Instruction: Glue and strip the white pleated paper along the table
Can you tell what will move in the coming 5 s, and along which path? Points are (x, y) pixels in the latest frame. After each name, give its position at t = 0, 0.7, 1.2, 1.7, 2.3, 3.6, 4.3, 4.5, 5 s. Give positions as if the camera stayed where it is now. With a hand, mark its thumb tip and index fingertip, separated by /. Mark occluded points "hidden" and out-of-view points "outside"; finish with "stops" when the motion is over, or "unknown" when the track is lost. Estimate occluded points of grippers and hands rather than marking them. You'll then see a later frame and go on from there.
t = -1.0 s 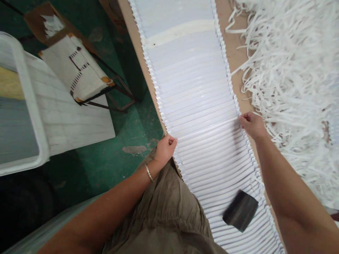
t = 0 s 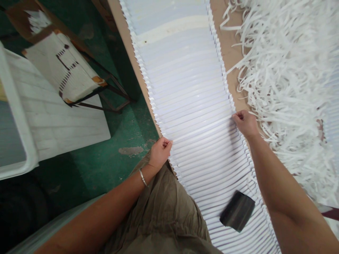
white paper strip: hidden hidden hidden (262, 132) (213, 170) (203, 129) (202, 125) stops
left hand: (172, 142)/(169, 147) (171, 141)/(169, 147) (169, 145)/(165, 148) (175, 152)/(173, 155) (202, 166)/(200, 172) (169, 139)/(169, 144) (170, 137)/(169, 142) stops
right hand: (234, 116)/(236, 118) (232, 117)/(233, 118) (257, 135)/(255, 133) (265, 144)/(264, 144) (227, 172)/(225, 173) (234, 118)/(236, 121) (232, 113)/(234, 114) stops

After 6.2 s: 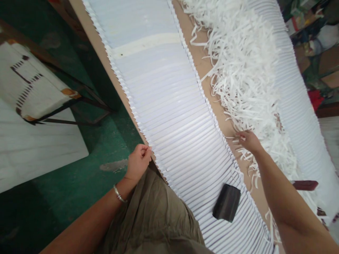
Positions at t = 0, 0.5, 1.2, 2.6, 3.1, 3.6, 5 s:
white paper strip: (233, 138) (201, 149) (183, 136) (181, 124) (183, 124) hidden hidden
left hand: (152, 149)/(149, 151) (185, 159)/(188, 156) (154, 145)/(154, 150) (154, 138)/(153, 142) (154, 138)/(152, 142) (157, 148)/(156, 150) (151, 135)/(151, 138)
right hand: (239, 138)/(236, 135) (214, 152)/(213, 153) (209, 129)/(210, 133) (207, 109)/(209, 111) (210, 110)/(211, 110) (229, 138)/(229, 138) (208, 108)/(211, 111)

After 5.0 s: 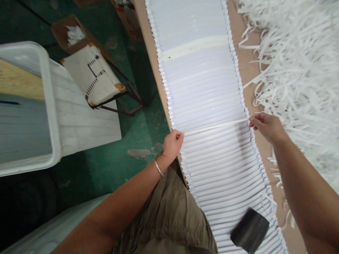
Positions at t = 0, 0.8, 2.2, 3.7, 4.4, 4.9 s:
white paper strip: hidden hidden (259, 113) (214, 123) (213, 120) (211, 120)
left hand: (182, 135)/(182, 139) (182, 134)/(181, 137) (186, 142)/(185, 142) (180, 131)/(180, 136) stops
right hand: (248, 119)/(250, 122) (245, 116)/(247, 118) (265, 108)/(267, 106) (246, 115)/(248, 118) (245, 110)/(247, 112) (242, 110)/(243, 112)

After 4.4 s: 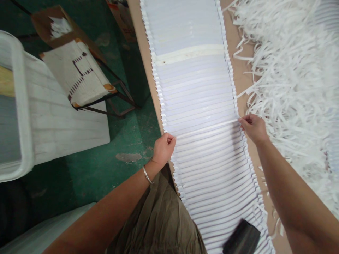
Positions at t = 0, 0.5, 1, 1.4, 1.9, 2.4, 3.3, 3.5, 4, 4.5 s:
white paper strip: hidden hidden hidden (253, 108) (256, 137) (206, 172) (206, 132) (209, 129) (208, 127) (206, 126)
left hand: (174, 139)/(173, 142) (175, 138)/(173, 142) (174, 138)/(172, 142) (170, 142)/(169, 139) (185, 153)/(188, 152) (197, 168)/(197, 174) (172, 138)/(171, 142) (173, 137)/(172, 141) stops
right hand: (239, 120)/(241, 122) (237, 119)/(238, 121) (235, 119)/(236, 121) (251, 112)/(251, 112) (254, 144)/(254, 148) (212, 181)/(215, 191) (238, 129)/(241, 134) (240, 124)/(240, 128) (239, 120)/(240, 122) (237, 117)/(238, 120)

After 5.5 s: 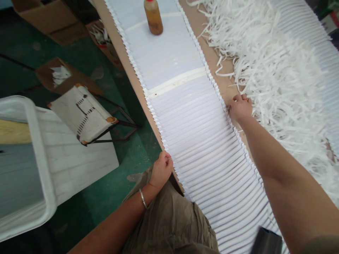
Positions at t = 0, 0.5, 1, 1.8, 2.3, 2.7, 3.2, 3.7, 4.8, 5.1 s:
white paper strip: hidden (236, 112) (250, 128) (205, 178) (200, 151) (204, 140) (203, 137) (201, 137) stops
left hand: (170, 160)/(170, 159) (175, 164)/(175, 161) (179, 162)/(180, 160) (189, 177)/(189, 182) (171, 159)/(171, 163) (173, 153)/(173, 157) stops
right hand: (230, 107)/(228, 106) (237, 113)/(239, 116) (254, 134)/(254, 134) (223, 183)/(220, 185) (229, 145)/(232, 147) (232, 128)/(236, 130) (231, 125)/(234, 127) (228, 124)/(230, 125) stops

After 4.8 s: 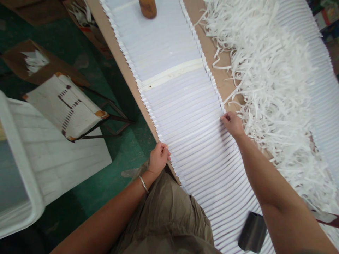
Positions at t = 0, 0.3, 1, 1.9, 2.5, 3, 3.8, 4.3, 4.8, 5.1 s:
white paper strip: hidden hidden hidden (238, 140) (214, 169) (200, 152) (196, 134) (198, 127) stops
left hand: (168, 147)/(167, 150) (170, 147)/(169, 150) (169, 146)/(169, 150) (174, 154)/(174, 152) (205, 169)/(204, 174) (178, 155)/(182, 151) (168, 146)/(167, 150) (167, 143)/(167, 147) stops
right hand: (222, 118)/(224, 120) (224, 118)/(225, 120) (223, 119)/(225, 121) (240, 138)/(241, 140) (224, 172)/(224, 176) (215, 153)/(216, 156) (221, 126)/(225, 129) (225, 115)/(226, 117) (223, 114)/(225, 115) (221, 114)/(223, 115)

